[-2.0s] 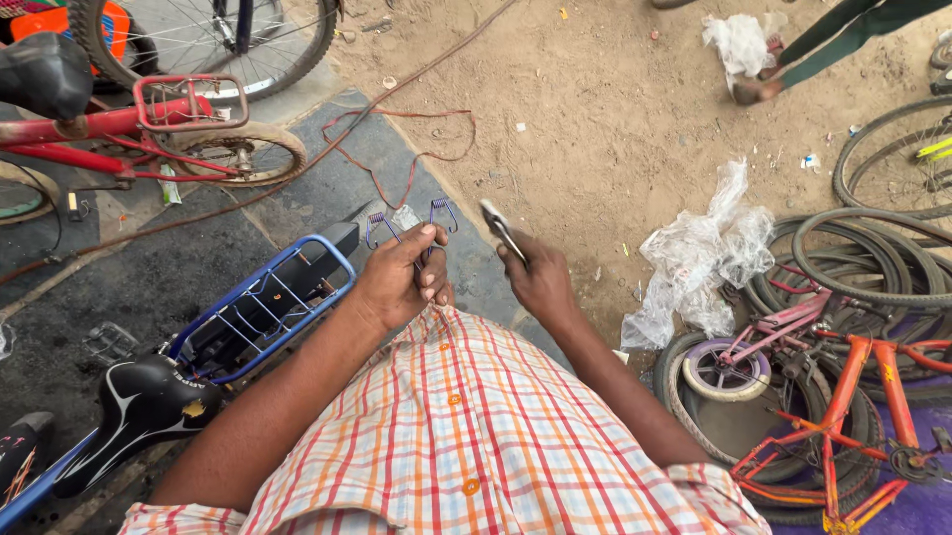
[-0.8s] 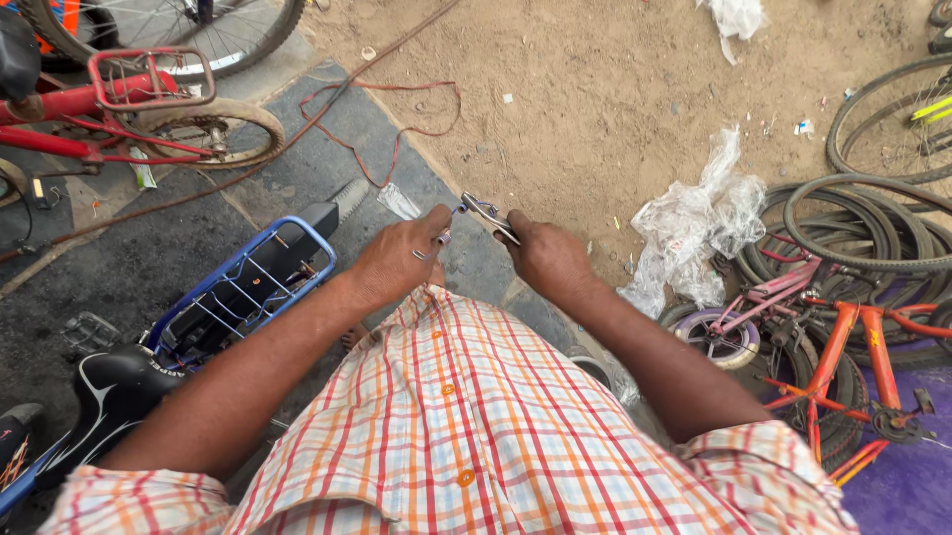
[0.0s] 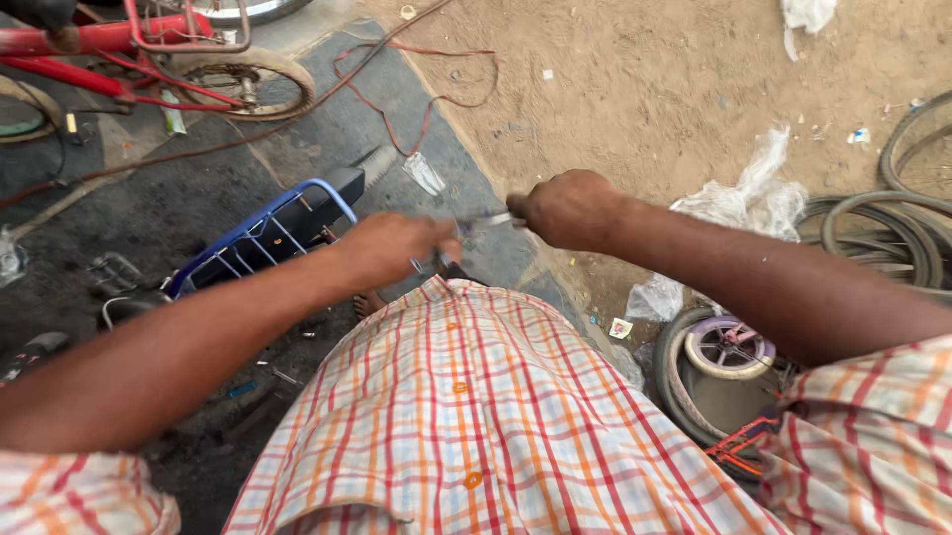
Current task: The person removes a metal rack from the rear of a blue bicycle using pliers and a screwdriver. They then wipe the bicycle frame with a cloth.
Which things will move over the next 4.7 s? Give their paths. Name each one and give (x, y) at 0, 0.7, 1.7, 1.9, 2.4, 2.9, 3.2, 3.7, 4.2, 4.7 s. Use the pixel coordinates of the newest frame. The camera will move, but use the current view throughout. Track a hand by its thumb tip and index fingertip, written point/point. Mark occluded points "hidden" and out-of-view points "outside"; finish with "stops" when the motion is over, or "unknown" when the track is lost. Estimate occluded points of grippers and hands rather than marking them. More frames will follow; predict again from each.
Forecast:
silver pliers: (501, 218) (432, 174) (347, 141) (353, 138) (300, 122) (355, 161) (393, 172) (387, 228) (360, 220) (397, 185)
blue wire spring clip: (454, 235) (362, 78) (279, 108) (317, 128) (244, 111) (310, 149) (332, 150) (352, 212) (327, 200) (294, 212)
left hand: (441, 250)/(455, 236) (383, 113)/(355, 92) (292, 140)/(301, 155) (340, 162)/(334, 177) (285, 138)/(263, 127) (323, 160)/(334, 155) (337, 185)/(343, 181) (354, 255)/(341, 251) (344, 252)/(343, 239) (314, 239)/(293, 221)
right hand: (516, 224)/(525, 213) (439, 207)/(406, 194) (409, 127)/(387, 112) (406, 108)/(385, 88) (326, 142)/(316, 122) (363, 184)/(358, 151) (405, 184)/(409, 171) (421, 208)/(408, 200) (386, 197)/(365, 177) (395, 202)/(382, 193)

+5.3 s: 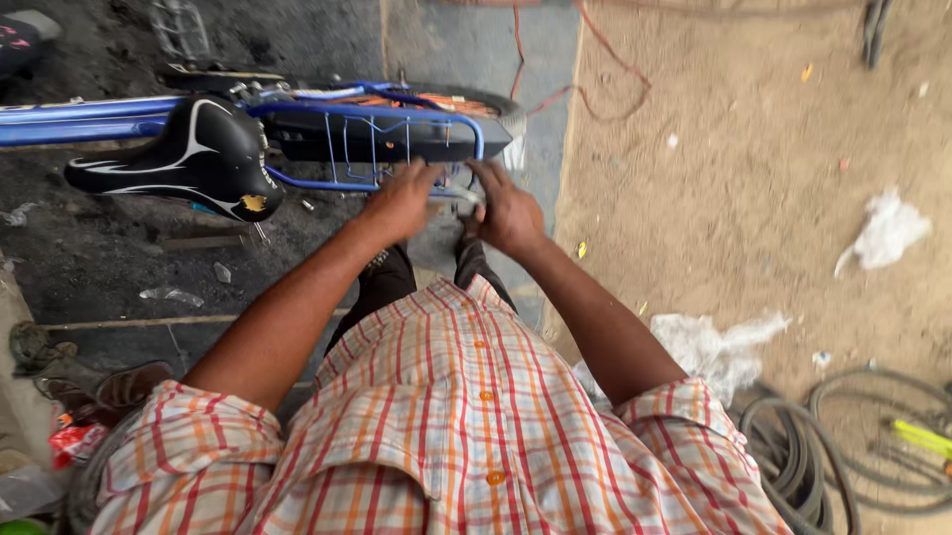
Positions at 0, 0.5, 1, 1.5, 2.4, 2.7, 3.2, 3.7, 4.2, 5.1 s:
silver pliers: (461, 195) (450, 155) (436, 160) (445, 166) (446, 163) (446, 174) (445, 169) (449, 178) (461, 169) (469, 169)
blue wire spring clip: (455, 186) (432, 141) (437, 141) (443, 142) (440, 134) (443, 136) (445, 135) (445, 134) hidden hidden
left hand: (437, 211)/(442, 168) (414, 166)/(424, 128) (421, 162)/(433, 142) (423, 166)/(436, 142) (435, 156)/(427, 130) (432, 159)/(427, 132) (429, 138)/(423, 127) (429, 160)/(430, 128) (444, 198)/(445, 146) (427, 185)/(434, 156)
right hand: (469, 217)/(471, 158) (463, 180)/(466, 132) (450, 182)/(449, 139) (455, 187)/(460, 138) (468, 177)/(462, 161) (468, 180)/(460, 171) (468, 177)/(460, 169) (469, 181)/(454, 169) (475, 179)/(469, 166) (486, 196)/(479, 165)

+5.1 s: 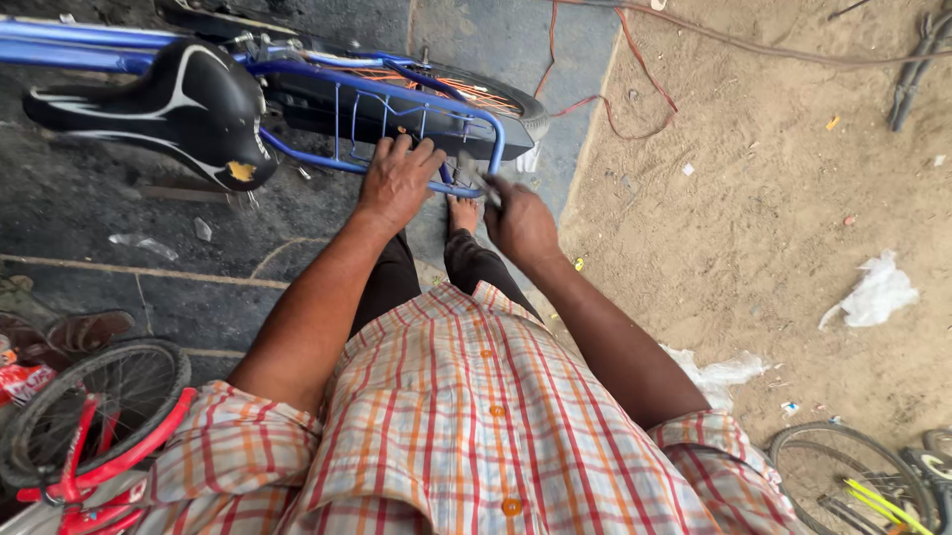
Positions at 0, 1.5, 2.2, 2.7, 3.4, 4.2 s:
silver pliers: (476, 178) hidden (289, 121) (289, 121) hidden hidden
blue-handled screwdriver: hidden (159, 163) (158, 159) (185, 221) (310, 280) (273, 227)
left hand: (427, 184)/(440, 154) (262, 359)/(252, 356) (242, 342)/(218, 341) (226, 326)/(213, 328) (347, 295)/(336, 265) (355, 203)/(345, 182)
right hand: (490, 208)/(487, 173) (335, 218)/(341, 212) (226, 183)/(214, 175) (257, 238)/(263, 212) (501, 196)/(492, 171) (504, 121)/(489, 96)

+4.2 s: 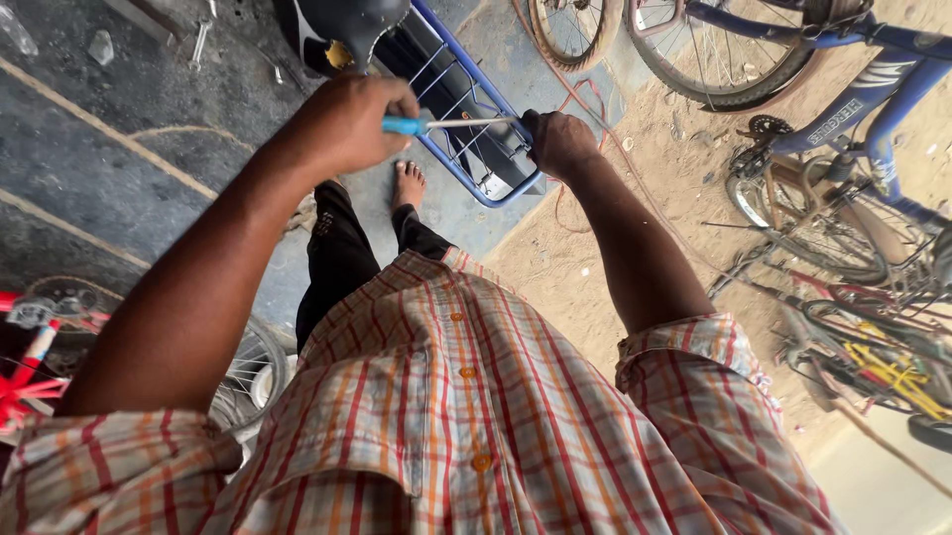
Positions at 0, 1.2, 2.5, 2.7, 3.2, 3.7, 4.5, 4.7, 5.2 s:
blue-handled screwdriver: (439, 125) (490, 62) (478, 41) (495, 74) (528, 136) (551, 180) (559, 185) (561, 180) (561, 189)
left hand: (408, 140)/(410, 116) (472, 46)/(480, 40) (469, 45)/(474, 38) (479, 49)/(486, 43) (462, 95)/(481, 62) (461, 101)/(461, 46) stops
right hand: (527, 153)/(527, 126) (508, 144)/(501, 121) (515, 139)/(505, 116) (519, 78)/(514, 63) (508, 166)/(506, 126) (561, 222)/(575, 219) (546, 234)/(562, 235) (571, 218)/(584, 226) (554, 233)/(570, 232)

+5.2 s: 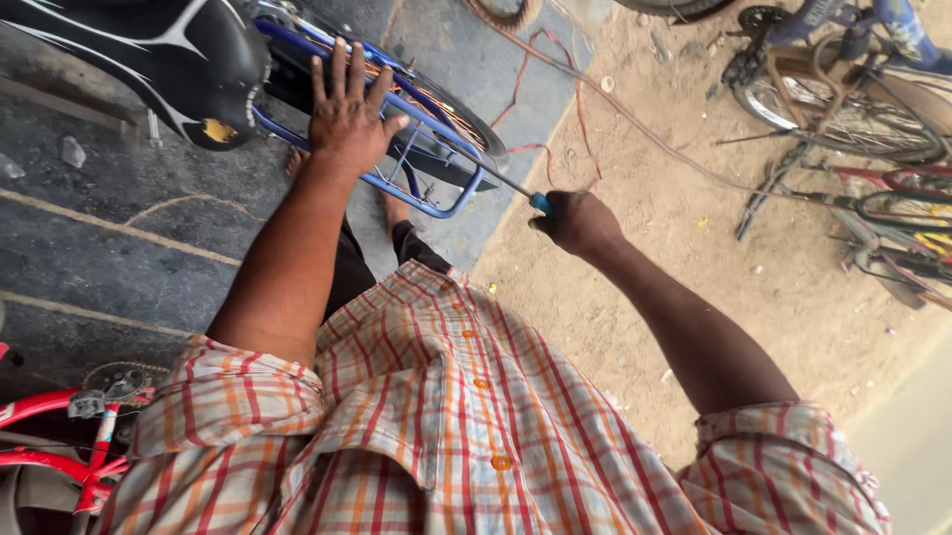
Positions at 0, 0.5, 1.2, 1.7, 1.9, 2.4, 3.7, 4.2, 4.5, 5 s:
blue-handled screwdriver: (513, 186) (515, 182) (514, 221) (469, 247) (378, 207) (311, 213) (403, 247) (453, 240) (471, 243) (471, 233)
left hand: (410, 118)/(390, 63) (414, 131)/(389, 66) (414, 126)/(389, 64) (435, 264)/(470, 221) (387, 230)/(387, 207) (304, 209)/(255, 177) (413, 260)/(408, 239) (477, 303)/(480, 276) (429, 239)/(440, 216) (388, 192)/(382, 164)
right hand: (536, 217)/(553, 210) (537, 200)/(548, 198) (540, 255)/(556, 243) (482, 273)/(489, 250) (461, 209)/(459, 182) (452, 201)/(442, 170) (430, 183)/(424, 171) (478, 301)/(490, 248) (492, 275)/(500, 250) (496, 257)/(499, 241)

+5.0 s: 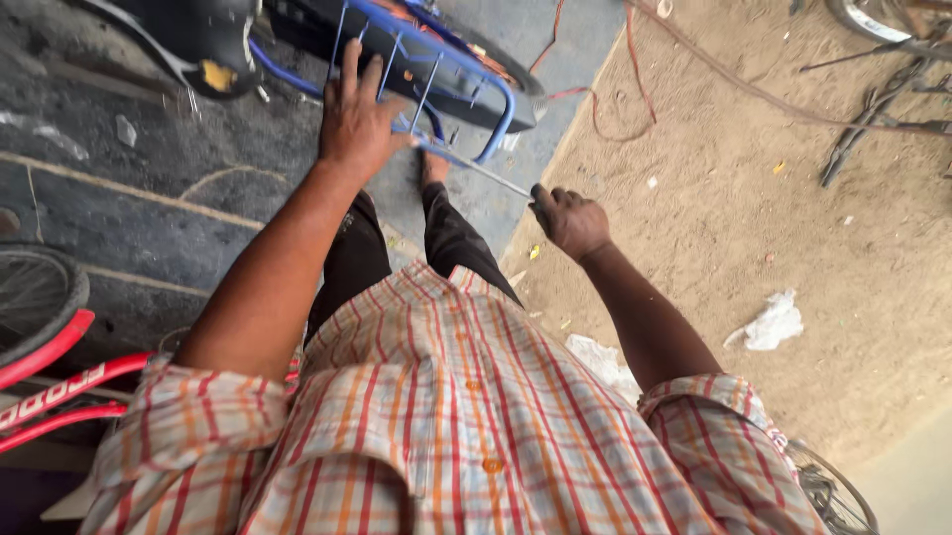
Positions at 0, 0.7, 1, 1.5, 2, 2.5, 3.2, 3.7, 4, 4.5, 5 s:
blue-handled screwdriver: (506, 183) (502, 188) (495, 189) (467, 246) (308, 182) (325, 178) (371, 145) (409, 203) (365, 156) (386, 169) (455, 181)
left hand: (412, 141)/(404, 109) (408, 137)/(401, 98) (404, 141)/(400, 89) (441, 246)/(455, 222) (312, 170)/(306, 139) (323, 164)/(326, 153) (376, 134)/(388, 136) (419, 196)/(419, 190) (385, 150)/(387, 153) (405, 160)/(404, 163) (481, 224)/(483, 207)
right hand: (534, 209)/(538, 191) (528, 209)/(534, 192) (508, 205)/(515, 194) (474, 262)/(475, 226) (464, 146)/(456, 128) (472, 147)/(474, 134) (468, 144)/(466, 124) (464, 141)/(465, 127) (459, 143)/(459, 129) (461, 147)/(466, 136) (481, 222)/(492, 189)

